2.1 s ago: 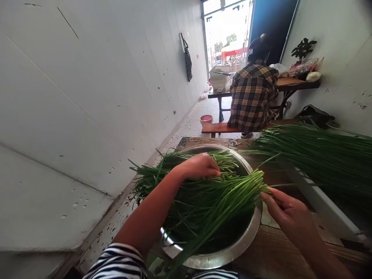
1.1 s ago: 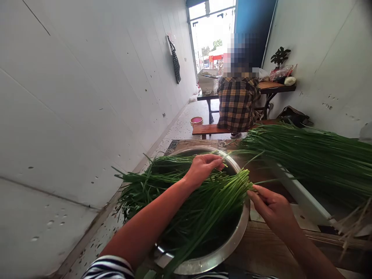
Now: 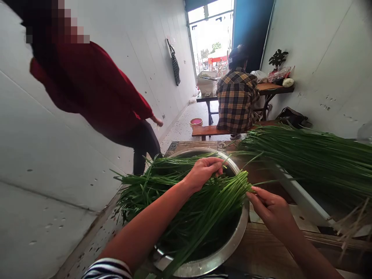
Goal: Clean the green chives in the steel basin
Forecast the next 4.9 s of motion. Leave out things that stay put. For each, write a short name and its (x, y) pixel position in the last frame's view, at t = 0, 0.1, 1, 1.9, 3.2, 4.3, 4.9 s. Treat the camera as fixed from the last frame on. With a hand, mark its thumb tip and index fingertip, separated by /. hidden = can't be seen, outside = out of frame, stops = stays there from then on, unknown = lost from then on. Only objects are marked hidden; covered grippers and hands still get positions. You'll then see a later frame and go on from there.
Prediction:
left hand: (225, 163)/(228, 165) (225, 163)/(228, 164) (224, 165)/(226, 168) (217, 159)/(223, 155) (226, 162)/(227, 164) (234, 175)/(237, 176) (202, 164)/(200, 166)
right hand: (246, 194)/(240, 191) (246, 194)/(239, 190) (247, 194)/(241, 192) (246, 194)/(242, 195) (245, 194)/(239, 191) (247, 194)/(241, 195) (247, 196)/(245, 198)

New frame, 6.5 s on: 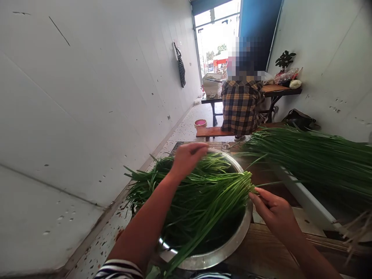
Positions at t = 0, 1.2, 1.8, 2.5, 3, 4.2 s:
bunch of green chives on a bamboo skewer: (224, 201) (225, 203) (225, 202) (226, 201) (227, 202) (229, 208)
left hand: (207, 151)/(209, 147) (230, 165)/(232, 163) (231, 165)/(231, 163) (231, 166)/(231, 163) (236, 174)/(241, 176) (244, 195)/(241, 195)

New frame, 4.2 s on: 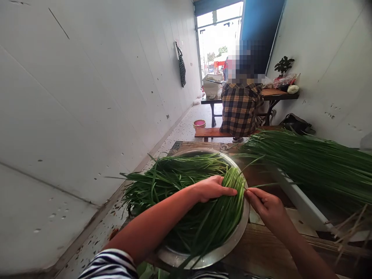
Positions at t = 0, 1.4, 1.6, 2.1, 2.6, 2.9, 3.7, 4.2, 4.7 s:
left hand: (242, 194)/(239, 195) (207, 169)/(208, 167) (210, 165)/(211, 164) (219, 164)/(220, 163) (218, 163)/(220, 163) (220, 164)/(220, 164) (221, 164)/(221, 164) (224, 169)/(226, 169) (208, 165)/(208, 164)
right hand: (248, 192)/(241, 193) (245, 189)/(239, 185) stops

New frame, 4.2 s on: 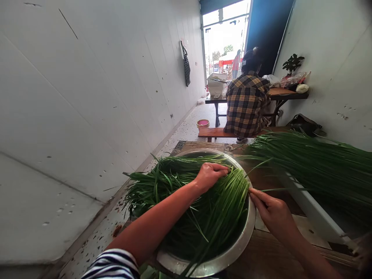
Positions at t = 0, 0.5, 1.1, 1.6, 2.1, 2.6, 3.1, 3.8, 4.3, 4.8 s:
bunch of green chives on a bamboo skewer: (229, 205) (230, 205) (229, 205) (230, 206) (229, 205) (230, 206) (229, 205) (229, 205) (230, 204) (234, 196)
left hand: (229, 172)/(231, 171) (211, 166)/(211, 166) (213, 165)/(214, 165) (223, 167)/(223, 167) (223, 166)/(224, 167) (223, 166)/(224, 165) (223, 166)/(224, 165) (231, 169)/(236, 171) (233, 175)/(237, 177) (216, 264)/(234, 223)

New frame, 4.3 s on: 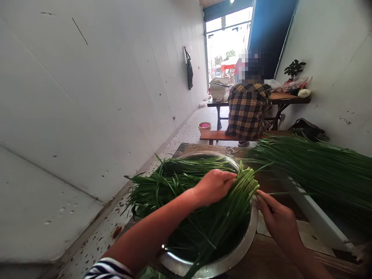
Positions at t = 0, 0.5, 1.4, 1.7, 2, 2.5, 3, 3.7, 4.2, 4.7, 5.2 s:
bunch of green chives on a bamboo skewer: (231, 206) (235, 199) (232, 204) stops
left hand: (235, 177)/(239, 180) (218, 265)/(236, 225) (225, 162)/(227, 164) (232, 164)/(232, 165) (230, 163)/(230, 165) (234, 164)/(234, 165) stops

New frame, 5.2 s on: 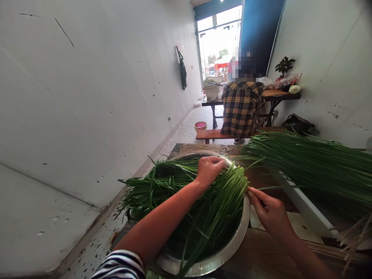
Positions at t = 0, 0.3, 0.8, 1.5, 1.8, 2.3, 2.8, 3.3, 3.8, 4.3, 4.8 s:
left hand: (226, 161)/(228, 163) (226, 162)/(228, 163) (226, 162)/(228, 165) (226, 162)/(229, 164) (227, 163)/(229, 164) (210, 162)/(214, 162) (210, 167)/(212, 165) (208, 167)/(212, 167) (218, 161)/(220, 162) (225, 162)/(226, 161) (224, 162)/(225, 162)

